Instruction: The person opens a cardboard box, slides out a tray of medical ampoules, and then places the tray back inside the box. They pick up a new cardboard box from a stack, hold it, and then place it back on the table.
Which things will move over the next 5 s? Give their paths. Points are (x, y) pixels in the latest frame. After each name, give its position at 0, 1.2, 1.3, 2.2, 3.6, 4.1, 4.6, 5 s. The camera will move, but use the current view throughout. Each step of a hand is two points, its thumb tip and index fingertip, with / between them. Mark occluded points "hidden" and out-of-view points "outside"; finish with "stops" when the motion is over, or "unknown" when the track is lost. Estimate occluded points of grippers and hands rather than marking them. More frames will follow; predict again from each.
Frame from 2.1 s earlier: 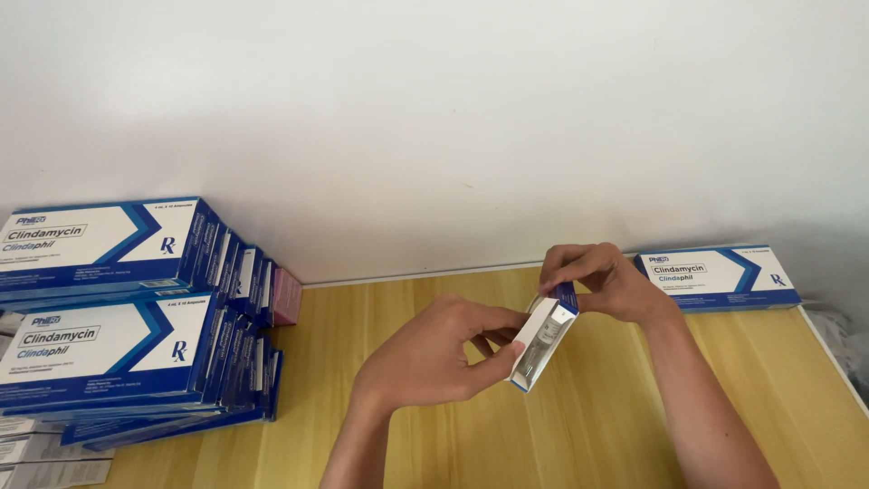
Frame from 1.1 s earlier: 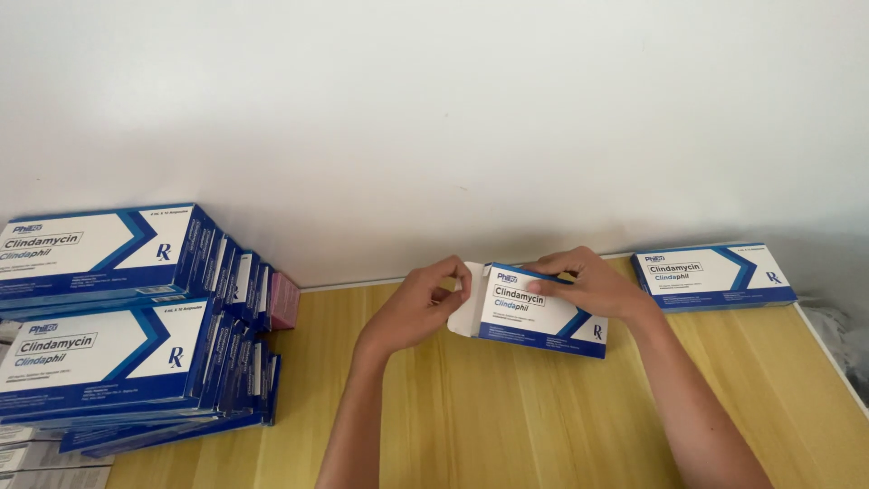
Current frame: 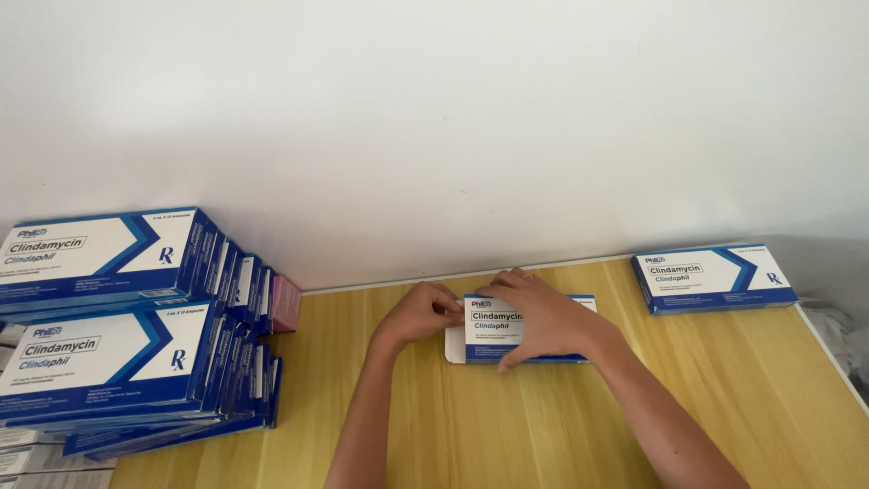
blue and white Clindamycin box: (530, 327) (527, 326) (527, 326) (527, 324) (552, 315) stops
clear plastic tray of ampoules: hidden (456, 323) (454, 325) (419, 329) (404, 325) (408, 321) (398, 332) (405, 347)
left hand: (462, 321)/(461, 317) (446, 320)/(436, 319) (439, 322)/(430, 321) (374, 325)/(372, 331) (344, 320)/(340, 327) (348, 312)/(348, 314) (351, 295)/(352, 300) (372, 285)/(377, 292)
right hand: (502, 374)/(475, 291) (498, 370)/(477, 292) (498, 371)/(473, 289) (501, 372)/(476, 288) (517, 361)/(495, 273) (461, 357)/(450, 290) (451, 369)/(437, 311) (441, 411)/(427, 351)

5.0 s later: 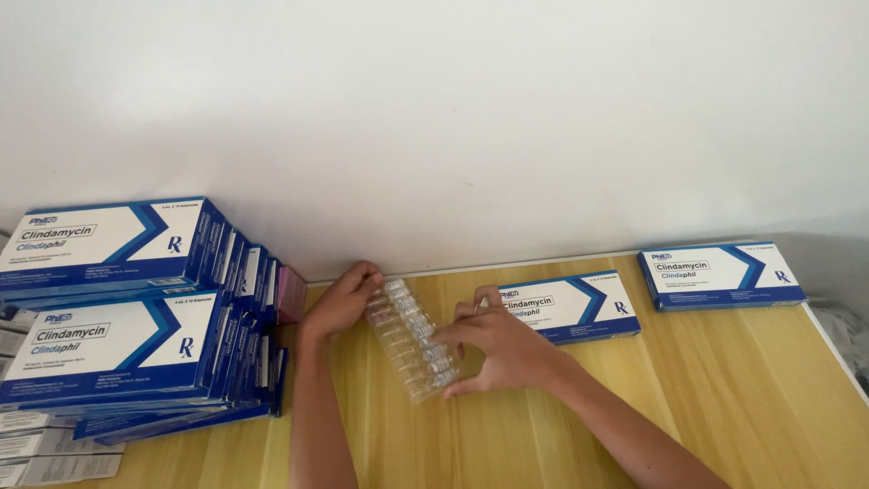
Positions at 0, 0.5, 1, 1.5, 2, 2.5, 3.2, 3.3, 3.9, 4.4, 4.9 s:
blue and white Clindamycin box: (565, 308) (565, 308) (565, 308) (565, 308) (565, 307) (560, 314) (519, 308) (513, 306) (495, 304) (490, 305) (488, 304)
clear plastic tray of ampoules: (411, 340) (409, 355) (438, 388) (447, 395) (466, 377) (522, 322) (517, 306) (511, 305) (495, 300) (492, 299) (488, 295)
left hand: (379, 277)/(384, 284) (398, 279)/(404, 291) (464, 297)/(472, 310) (483, 298)/(494, 314) (475, 271)/(482, 295) (503, 340)/(513, 283) (476, 345)/(476, 264) (462, 348)/(463, 257) (438, 344)/(445, 268) (446, 340)/(445, 266) (439, 335)/(439, 264)
right hand: (448, 403)/(434, 343) (451, 368)/(428, 353) (477, 371)/(405, 363) (487, 387)/(421, 372) (491, 380)/(436, 351) (524, 341)/(488, 284) (519, 360)/(497, 262) (511, 362)/(491, 264) (494, 349)/(486, 256) (519, 338)/(516, 269) (514, 335)/(523, 256)

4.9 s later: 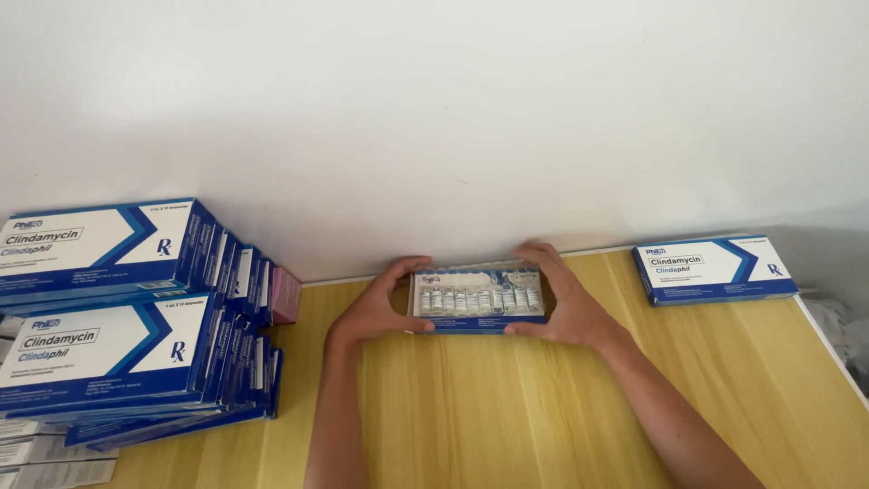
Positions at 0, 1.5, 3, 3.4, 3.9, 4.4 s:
right hand: (505, 332)/(512, 252) (507, 323)/(526, 290) (507, 323)/(506, 285) stops

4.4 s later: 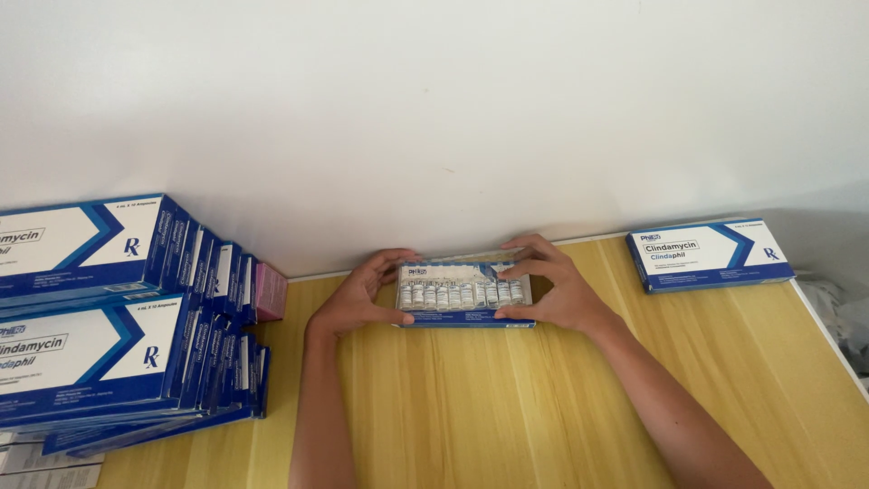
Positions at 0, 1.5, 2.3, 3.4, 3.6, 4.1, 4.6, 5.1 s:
right hand: (499, 317)/(498, 281) (496, 320)/(490, 284) (490, 327)/(481, 287) (495, 329)/(479, 282) (494, 327)/(478, 286) (490, 314)/(476, 287) (493, 324)/(477, 279) (479, 326)/(466, 291)

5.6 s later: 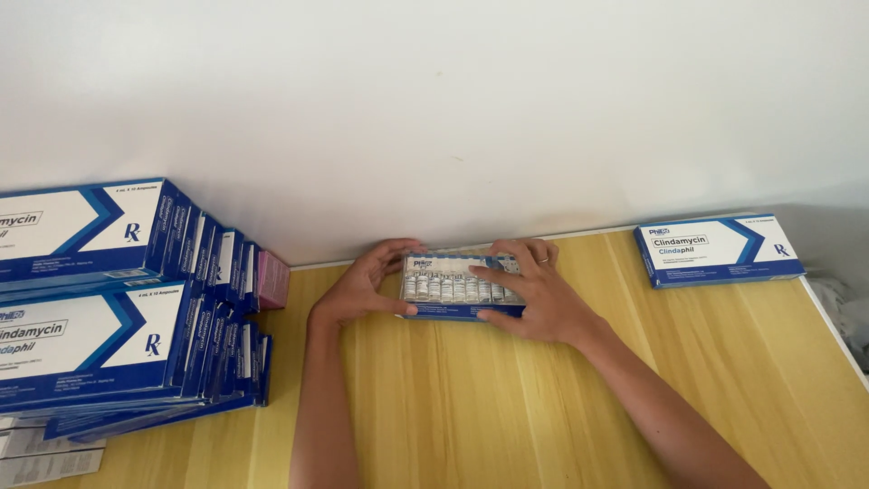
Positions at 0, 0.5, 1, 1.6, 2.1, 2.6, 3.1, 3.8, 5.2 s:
right hand: (482, 317)/(472, 276) (485, 311)/(474, 278) (475, 318)/(461, 287) (475, 317)/(458, 280) (475, 311)/(460, 279) (463, 319)/(444, 297) (468, 315)/(451, 298) (461, 316)/(444, 295) (461, 320)/(448, 286)

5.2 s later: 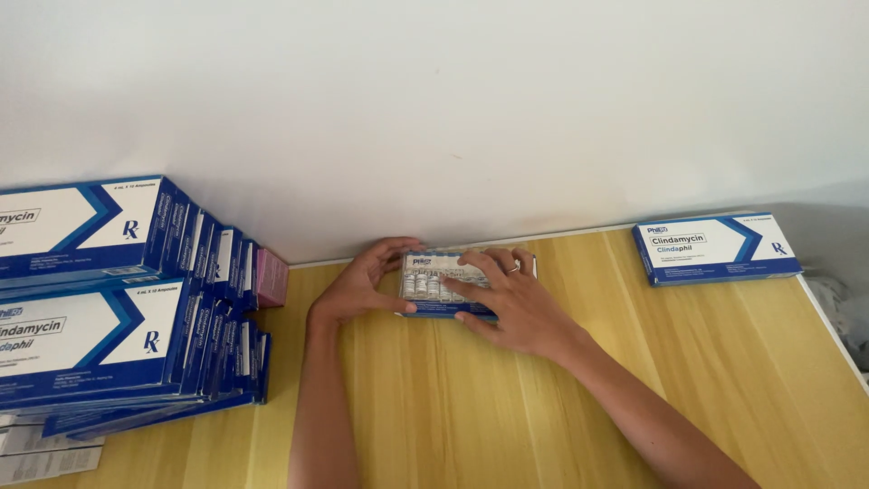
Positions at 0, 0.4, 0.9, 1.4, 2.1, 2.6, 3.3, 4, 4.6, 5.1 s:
right hand: (460, 319)/(447, 285) (459, 321)/(444, 284) (451, 332)/(432, 298) (451, 331)/(431, 299) (451, 330)/(436, 277) (449, 329)/(438, 286) (444, 334)/(425, 292) stops

